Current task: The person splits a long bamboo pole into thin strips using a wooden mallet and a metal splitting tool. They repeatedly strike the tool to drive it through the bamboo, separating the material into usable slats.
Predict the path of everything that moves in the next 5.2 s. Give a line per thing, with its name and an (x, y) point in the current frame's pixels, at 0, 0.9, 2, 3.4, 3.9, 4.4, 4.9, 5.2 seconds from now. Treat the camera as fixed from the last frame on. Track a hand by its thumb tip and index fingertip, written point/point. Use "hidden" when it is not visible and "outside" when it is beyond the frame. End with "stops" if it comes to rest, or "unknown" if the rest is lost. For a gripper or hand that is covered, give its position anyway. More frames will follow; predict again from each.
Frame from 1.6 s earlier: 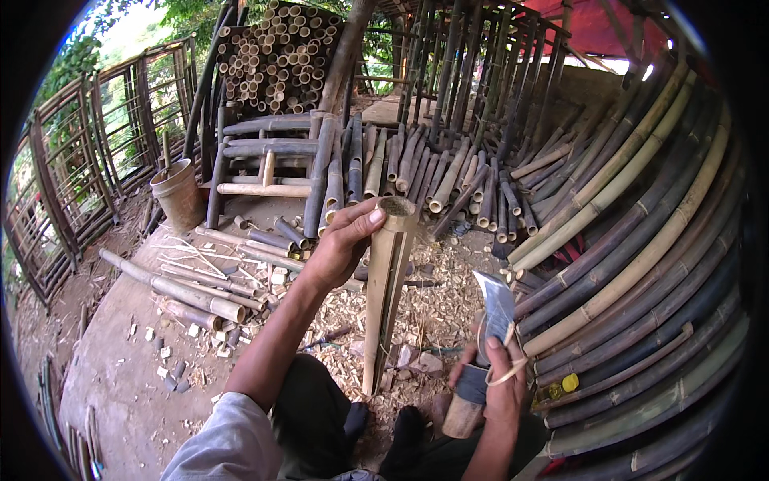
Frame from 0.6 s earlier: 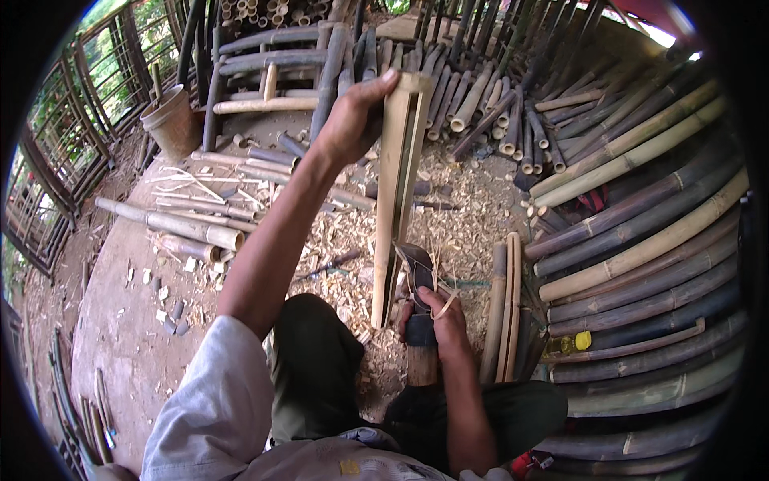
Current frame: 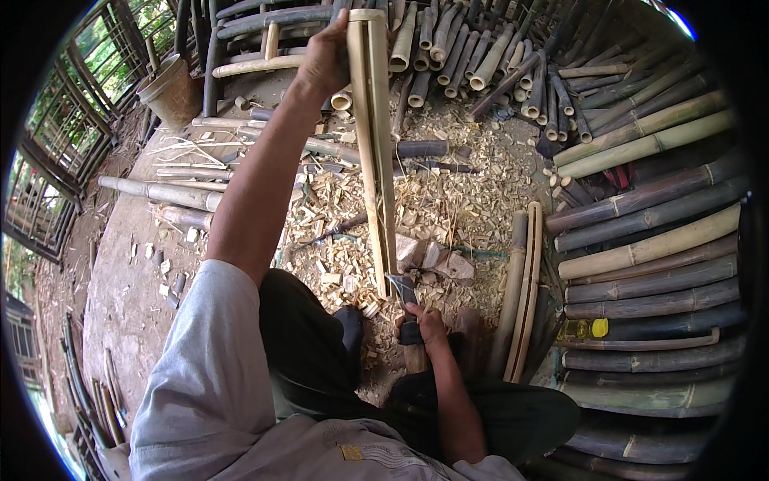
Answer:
pale slotted bamboo tube: (376, 162) (444, 167) (417, 164) (351, 154) (331, 174) (305, 152) stops
wooden-handled machete: (410, 319) (540, 145) (438, 220) (430, 325) (535, 296) (482, 281) (500, 228) (491, 228)
slim dark metal chisel: (334, 231) (334, 231) (334, 231) (334, 231) (334, 231) (334, 231) (354, 221) (331, 191)
left hand: (341, 12)/(379, 22) (466, 20)/(483, 22) (432, 11)/(451, 13) (338, 175)/(344, 132) (357, 191)/(352, 189) (302, 150)/(296, 161) (346, 236)/(345, 224) (330, 204)/(327, 196)
right hand: (408, 305)/(404, 314) (542, 181)/(549, 120) (461, 248)/(454, 201) (444, 331)/(437, 307) (535, 304)/(528, 284) (484, 291)/(482, 289) (495, 236)/(508, 224) (469, 240)/(485, 225)

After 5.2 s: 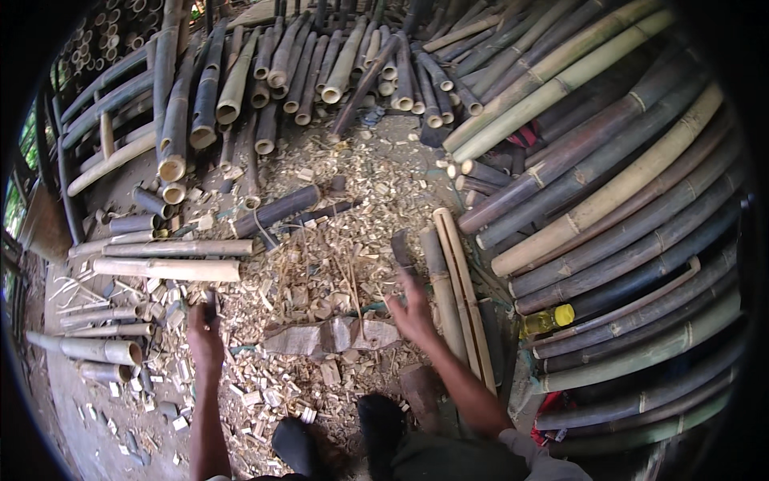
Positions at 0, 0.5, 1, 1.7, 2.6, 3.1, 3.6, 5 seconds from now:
slim dark metal chisel: (210, 308) (338, 313) (370, 230) stops
dark bamboo pole with holes: (208, 84) (208, 84) (208, 84) (208, 84) (217, 81) (184, 127) (199, 216) (326, 222)
left hand: (218, 318)/(211, 310) (319, 344)/(310, 336) (334, 427)/(327, 415) (274, 394)/(280, 400) (208, 129)/(203, 124) (169, 224)/(164, 226) (279, 422)/(259, 419) (279, 454)/(250, 423)
right hand: (386, 296)/(398, 268) (347, 348)/(338, 344) (380, 315)/(388, 295) (453, 401)/(463, 390) (454, 397)/(465, 388) (442, 382)/(453, 370) (256, 325)/(252, 318) (315, 219)/(317, 211)

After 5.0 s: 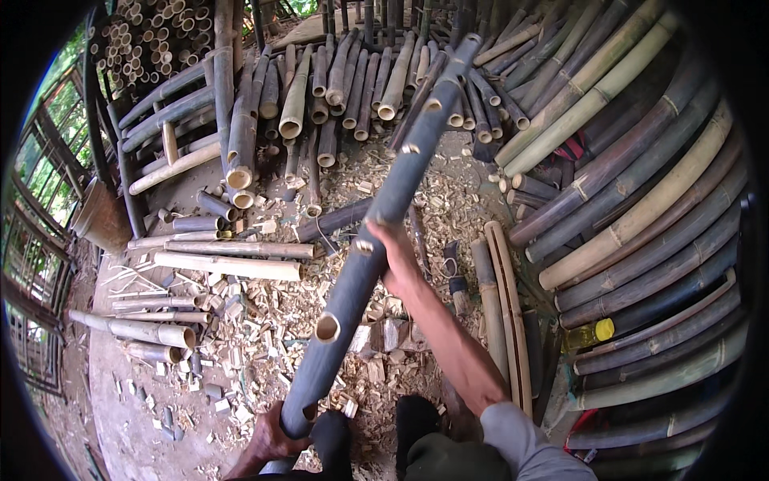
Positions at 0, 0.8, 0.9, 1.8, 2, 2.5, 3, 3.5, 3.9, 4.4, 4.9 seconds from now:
dark bamboo pole with holes: (379, 228) (350, 280) (349, 300) (357, 316) (363, 312) (361, 313) (361, 313) (361, 313) (361, 313) (361, 316) (370, 323)
notched wooden block: (384, 335) (384, 335) (392, 339) (369, 320) (374, 318) (365, 313) stops
grey-brown bamboo tube: (491, 307) (491, 307) (491, 307) (491, 307) (491, 307) (491, 307) (491, 307) (491, 307) (491, 307) (491, 307) (489, 336)
left hand: (312, 440)/(290, 409) (321, 405)/(310, 386) (325, 417)/(314, 396) (334, 410)/(320, 392) (339, 402)/(318, 380) (273, 425)/(264, 415) (272, 439)/(268, 432) (190, 397)/(187, 387) (319, 367)/(308, 341) (353, 362)/(343, 353) (360, 366)/(345, 352)
right hand: (368, 226)/(371, 219) (412, 364)/(423, 345) (427, 358)/(444, 329) (387, 349)/(407, 324) (395, 348)/(416, 312) (479, 438)/(492, 435) (489, 430)/(497, 433) (476, 433)/(485, 433) (479, 451)/(486, 451) (472, 462)/(477, 462) (477, 456)/(481, 458)

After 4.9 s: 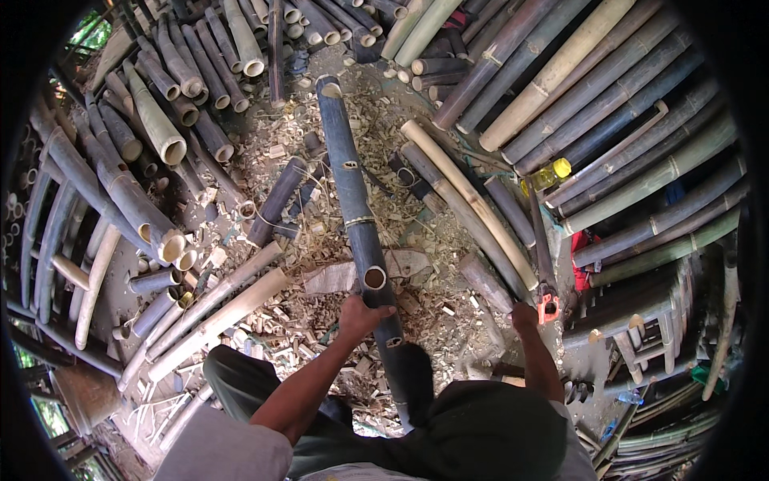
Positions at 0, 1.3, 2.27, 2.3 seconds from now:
grey-brown bamboo tube: (469, 219) (479, 234) (494, 250) (495, 251)
pale slotted bamboo tube: (476, 198) (476, 198) (456, 180) (454, 178)
left hand: (391, 313)/(365, 311) (470, 262)/(468, 230) (479, 276)/(466, 241) (479, 274)/(464, 241)
right hand: (511, 312)/(515, 312) (496, 281)/(512, 255) (440, 243)/(445, 223) (440, 237)/(444, 217)

